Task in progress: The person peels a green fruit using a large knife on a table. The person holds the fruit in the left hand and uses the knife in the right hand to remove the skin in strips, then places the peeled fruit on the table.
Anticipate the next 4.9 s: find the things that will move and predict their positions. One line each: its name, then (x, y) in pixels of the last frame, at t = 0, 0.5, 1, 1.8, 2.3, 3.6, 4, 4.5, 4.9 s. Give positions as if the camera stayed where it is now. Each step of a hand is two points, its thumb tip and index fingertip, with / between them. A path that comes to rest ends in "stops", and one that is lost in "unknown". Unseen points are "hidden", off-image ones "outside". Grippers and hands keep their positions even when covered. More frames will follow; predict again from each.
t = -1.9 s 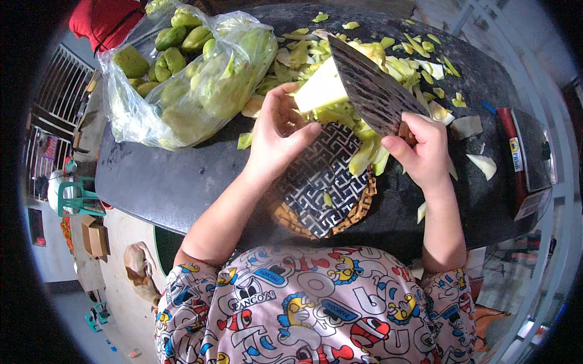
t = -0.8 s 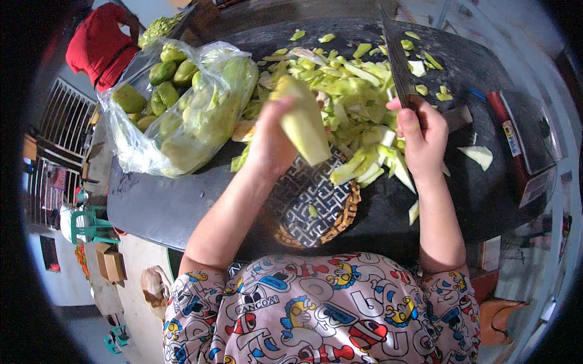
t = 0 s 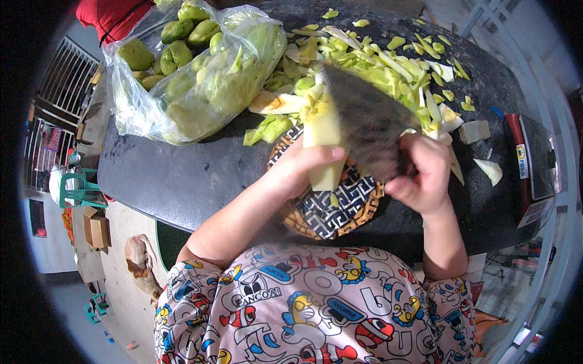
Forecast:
cleaver with wooden handle: (369, 123) (303, 213) (330, 166) (361, 122) (331, 176) (383, 95) (312, 187) (303, 202) (311, 193)
peeled chayote half: (323, 141) (337, 133) (321, 110) (309, 135) (336, 113) (318, 127) (332, 121) (334, 125) (338, 127)
left hand: (339, 148)/(348, 127) (353, 163)/(327, 104) (341, 139)/(310, 92) (320, 128)/(335, 110) (333, 143)/(334, 103) (294, 115)/(338, 106) (344, 147)/(321, 86) (353, 153)/(321, 90) (354, 153)/(321, 94)
right hand: (371, 193)/(401, 161) (320, 259)/(358, 229) (334, 219)/(381, 195) (369, 172)/(403, 165) (356, 230)/(399, 198) (390, 158)/(397, 144) (336, 238)/(378, 203) (323, 247)/(362, 215) (321, 236)/(354, 210)

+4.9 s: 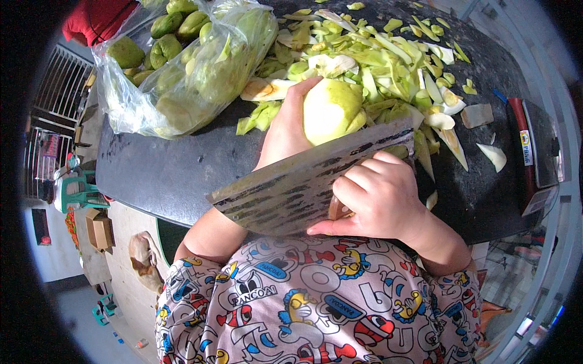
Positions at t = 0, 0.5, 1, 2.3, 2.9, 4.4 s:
cleaver with wooden handle: (305, 182) (333, 129) (348, 115) (338, 133) (339, 133) (406, 68)
peeled chayote half: (332, 112) (311, 79) (303, 111) (331, 85) (316, 74) (308, 102)
left hand: (351, 139)/(313, 77) (338, 123)/(296, 65) (337, 126)/(302, 69) (335, 131)/(308, 72) (334, 128)/(311, 75) (312, 109)/(325, 94)
right hand: (317, 228)/(352, 200) (343, 182)/(385, 161) (354, 168)/(398, 156) (351, 188)/(391, 173) (358, 192)/(398, 169) (412, 132)/(429, 132)

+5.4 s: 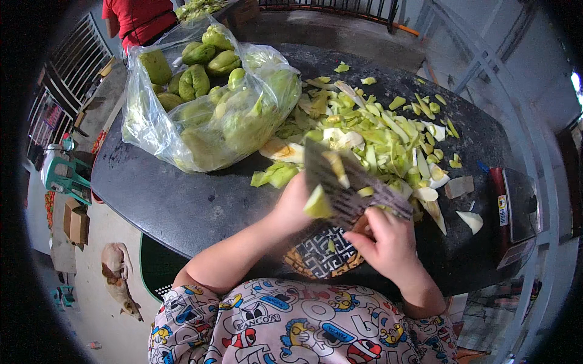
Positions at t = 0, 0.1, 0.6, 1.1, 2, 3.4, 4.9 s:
cleaver with wooden handle: (346, 187) (336, 195) (411, 149) (397, 167) (440, 121) (350, 177) (378, 155)
peeled chayote half: (321, 196) (336, 168) (323, 163) (334, 165) (299, 136) (317, 152) (325, 176)
left hand: (336, 198)/(334, 171) (327, 190)/(331, 177) (328, 179)/(320, 151) (332, 181)/(328, 151) (290, 118)/(301, 116) (316, 150)/(328, 141) (330, 163)/(333, 153)
right hand: (343, 235)/(364, 228) (334, 243)/(356, 235) (402, 174)/(406, 184) (385, 200)/(400, 197) (442, 150)/(439, 143) (383, 173)/(360, 158) (393, 158)/(392, 134)

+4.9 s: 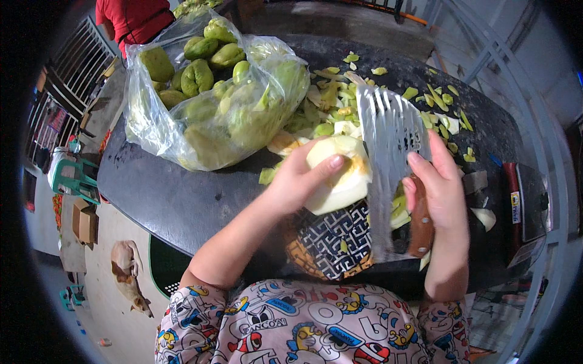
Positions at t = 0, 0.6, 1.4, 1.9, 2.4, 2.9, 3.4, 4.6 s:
cleaver with wooden handle: (394, 150) (388, 163) (370, 154) (369, 152) (373, 150) (379, 161) (501, 143) (343, 110)
peeled chayote half: (337, 173) (339, 184) (332, 159) (334, 156) (330, 164) (325, 175) (302, 161) (365, 204)
left hand: (342, 159)/(345, 148) (354, 175)/(346, 160) (334, 144)/(332, 141) (334, 141)/(334, 139) (319, 146)/(331, 138) (335, 193)/(323, 135) (311, 191)/(289, 125) (326, 164)/(322, 141)
right hand: (409, 154)/(408, 128) (403, 162)/(400, 143) (382, 160)/(377, 140) (374, 166)/(370, 152) (372, 174)/(371, 154) (369, 222)/(378, 190) (505, 178)/(544, 157) (376, 203)/(376, 172)

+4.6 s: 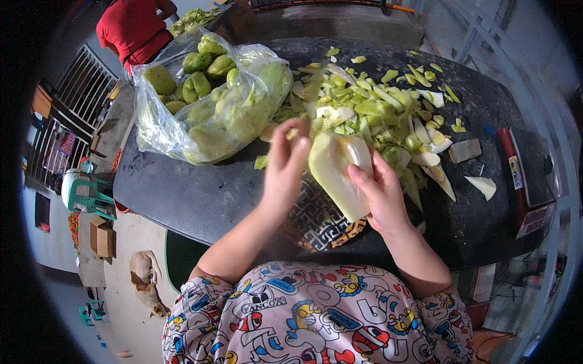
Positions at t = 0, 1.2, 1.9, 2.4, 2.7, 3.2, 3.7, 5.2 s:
cleaver with wooden handle: (312, 94) (315, 155) (337, 143) (340, 146) (341, 163) (354, 154) (376, 130) (330, 112)
peeled chayote half: (342, 173) (365, 182) (365, 179) (371, 180) (373, 180) (381, 175) (399, 151) (370, 173)
left hand: (303, 141)/(299, 123) (289, 176)/(289, 176) (320, 147)/(317, 152) (332, 146)/(325, 152) (338, 163)/(335, 160) (349, 161)/(339, 142) (372, 129)/(367, 116) (359, 187)/(365, 179)
right hand: (349, 169)/(350, 144) (343, 195)/(351, 159) (370, 179)/(353, 159) (373, 166)/(359, 155) (377, 161)/(361, 153) (397, 156)/(376, 145) (423, 132)/(399, 118) (401, 194)/(414, 120)

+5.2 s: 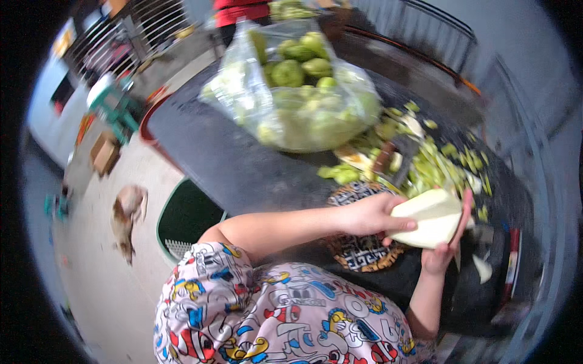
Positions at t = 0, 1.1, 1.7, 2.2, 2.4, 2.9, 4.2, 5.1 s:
cleaver with wooden handle: (399, 159) (399, 159) (399, 159) (398, 154) (393, 157) (421, 140) (475, 188) (481, 192)
clear plastic bag of chayotes: (293, 94) (293, 94) (293, 94) (293, 94) (293, 94) (293, 94) (282, 106) (290, 105)
left hand: (416, 226)/(417, 222) (254, 170)/(265, 154) (367, 160)/(363, 145) (378, 158)/(368, 134) (379, 155)/(373, 145) (395, 170)/(389, 127) (197, 84)/(194, 71) (272, 78)/(253, 55)
right hand: (450, 241)/(468, 189) (514, 230)/(514, 223) (480, 236)/(481, 216) (372, 254)/(373, 237) (408, 237)/(408, 219) (458, 213)/(464, 195) (471, 211)/(466, 202) (453, 217)/(465, 208)

